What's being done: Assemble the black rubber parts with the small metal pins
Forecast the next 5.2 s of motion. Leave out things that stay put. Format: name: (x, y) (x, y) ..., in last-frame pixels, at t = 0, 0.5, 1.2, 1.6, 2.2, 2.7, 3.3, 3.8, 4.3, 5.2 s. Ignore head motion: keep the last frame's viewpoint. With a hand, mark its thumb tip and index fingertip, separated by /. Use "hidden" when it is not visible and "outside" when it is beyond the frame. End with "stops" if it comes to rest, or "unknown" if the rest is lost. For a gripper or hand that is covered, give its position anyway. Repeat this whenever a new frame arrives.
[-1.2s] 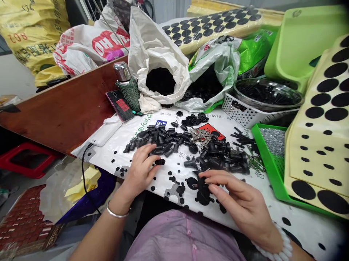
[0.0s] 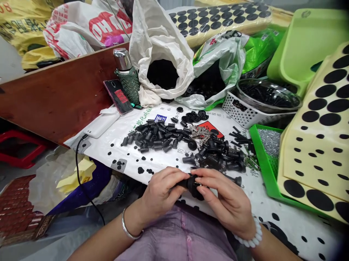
black rubber disc with metal pin: (195, 186) (192, 187) (187, 184) (192, 185) (197, 196) (197, 186) (192, 195) (186, 189) (183, 190) (196, 190)
black rubber cylinder: (183, 183) (183, 183) (182, 186) (186, 186) (188, 195) (193, 188) (186, 192) (181, 186) (177, 187) (190, 188)
left hand: (184, 185)/(190, 179) (186, 186)/(190, 181) (182, 187)/(187, 180) (187, 188)/(189, 183) (193, 202)/(192, 204) (189, 191)/(196, 180) (184, 181)/(190, 181) (177, 170)/(186, 167) unknown
right hand: (203, 188)/(196, 183) (199, 190)/(192, 176) (189, 191)/(187, 180) (194, 194)/(187, 174) (199, 206)/(190, 186) (194, 190)/(187, 182) (192, 203)/(188, 183) (188, 206)/(185, 176) (181, 202)/(180, 179) (193, 190)/(184, 185)

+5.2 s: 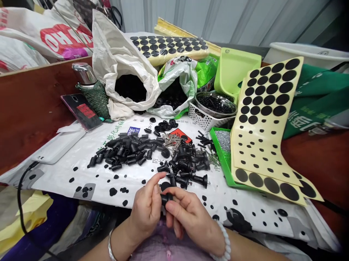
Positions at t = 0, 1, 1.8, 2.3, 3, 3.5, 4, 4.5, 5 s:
small metal pin: hidden hidden (169, 135) (196, 131) (187, 159) (189, 176) (177, 182) hidden hidden
black rubber disc: hidden hidden hidden hidden (166, 171) (169, 182) (171, 184) (170, 185) (168, 187)
left hand: (157, 187)/(164, 174) (174, 157)/(176, 153) (160, 143)/(160, 140) (174, 126)/(173, 122) (162, 166)/(170, 164) (164, 179)/(172, 174) (167, 184)/(173, 176) (167, 185)/(171, 175) (165, 186)/(170, 176)
right hand: (165, 201)/(159, 197) (185, 138)/(183, 139) (170, 136)/(171, 137) (196, 131)/(199, 134) (190, 162)/(184, 149) (194, 167)/(192, 163) (184, 179)/(181, 175) (183, 191)/(170, 186) (181, 187)/(172, 186)

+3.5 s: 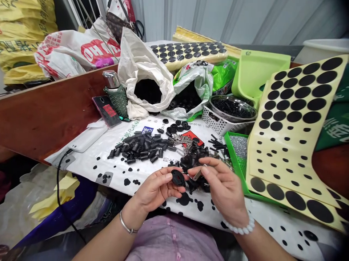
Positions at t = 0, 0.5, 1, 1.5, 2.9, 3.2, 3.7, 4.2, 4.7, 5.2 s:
small metal pin: (198, 174) (186, 178) hidden hidden (178, 183) (183, 179) (174, 190) (175, 191) (175, 193) (176, 188)
black rubber disc: (178, 178) (180, 180) (179, 180) (177, 182) (170, 184) (169, 185) (169, 191) (171, 192) (172, 192) (173, 186)
left hand: (173, 174)/(181, 171) (176, 179)/(182, 173) (176, 180)/(180, 172) (174, 181)/(179, 173) (167, 178)/(176, 179) (169, 183)/(174, 178) (167, 180)/(176, 190) (170, 184)/(177, 189) (171, 187)/(177, 188) (172, 186)/(176, 178)
right hand: (203, 167)/(201, 163) (193, 177)/(190, 172) (191, 187)/(179, 180) (189, 184)/(181, 182) (186, 185)/(183, 185) (190, 178)/(188, 178) (188, 194)/(177, 198) (182, 195)/(173, 196) (178, 194)/(176, 196) (178, 188)/(176, 191)

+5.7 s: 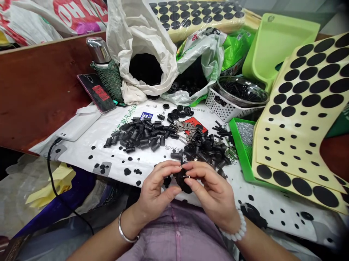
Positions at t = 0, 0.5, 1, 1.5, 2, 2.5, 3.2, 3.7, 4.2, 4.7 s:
black rubber disc: (183, 181) (185, 182) (188, 189) (190, 191) (188, 188) (187, 186) (214, 172) (201, 181) (189, 189) (192, 200)
black rubber cylinder: hidden hidden hidden hidden hidden hidden (156, 148) (178, 176) (180, 187) (183, 198)
left hand: (179, 190)/(179, 169) (176, 182)/(185, 179) (177, 186)/(186, 183) (177, 184)/(186, 182) (179, 182)/(189, 180) (181, 182)/(190, 181) (158, 151)/(158, 147) (178, 180)/(184, 173) (178, 185)/(185, 185) (182, 195)/(188, 194)
right hand: (189, 179)/(187, 178) (185, 194)/(187, 176) (190, 199)/(187, 180) (195, 200)/(190, 183) (190, 198)/(186, 177) (195, 189)/(190, 183) (220, 177)/(219, 171) (209, 183)/(205, 181) (198, 191)/(190, 186) (198, 207)/(189, 191)

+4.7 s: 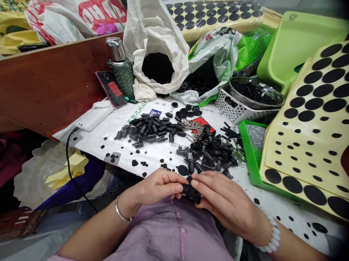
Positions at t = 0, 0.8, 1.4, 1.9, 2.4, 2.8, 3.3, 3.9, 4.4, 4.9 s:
black rubber disc: (195, 193) (192, 183) (197, 177) (220, 146) hidden hidden hidden hidden hidden hidden
black rubber cylinder: (187, 190) (186, 182) (190, 175) (213, 145) hidden hidden hidden hidden hidden hidden
small metal pin: hidden hidden hidden hidden hidden (183, 118) (183, 135) (217, 125) (239, 126) (219, 139)
black rubber disc: hidden hidden hidden hidden hidden hidden hidden hidden (194, 114) (204, 141)
left hand: (186, 187)/(191, 188) (184, 181)/(192, 180) (187, 180)/(195, 174) (201, 166)/(199, 140) (196, 163)/(193, 142) (193, 160)/(190, 141) (188, 141)/(185, 131) (204, 120)/(203, 123) (197, 119)/(196, 112) (206, 146)/(209, 132)
right hand: (201, 200)/(193, 184) (196, 193)/(191, 176) (196, 171)/(197, 182) (227, 148)/(223, 140) (183, 119)/(183, 119) (181, 118)/(182, 120) (188, 137)/(185, 139) (228, 131)/(219, 127) (248, 130)/(237, 128) (228, 144)/(218, 141)

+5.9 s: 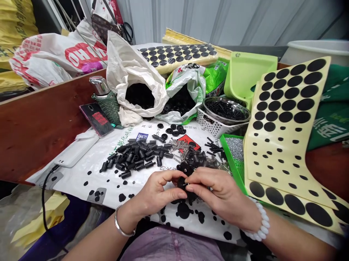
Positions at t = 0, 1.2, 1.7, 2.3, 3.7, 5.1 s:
black rubber disc: (182, 184) (183, 189) (180, 188) (184, 183) (180, 195) (173, 206)
black rubber cylinder: hidden hidden hidden (150, 164) (172, 196) (165, 208)
left hand: (187, 194)/(188, 178) (176, 189)/(180, 199) (176, 188)/(182, 193) (150, 165)/(150, 162) (174, 198)/(174, 193) (164, 206)/(171, 205)
right hand: (188, 184)/(186, 190) (180, 200)/(178, 180) (187, 190)/(180, 184) (191, 185)/(187, 183) (188, 194)/(178, 191) (179, 219)/(164, 195)

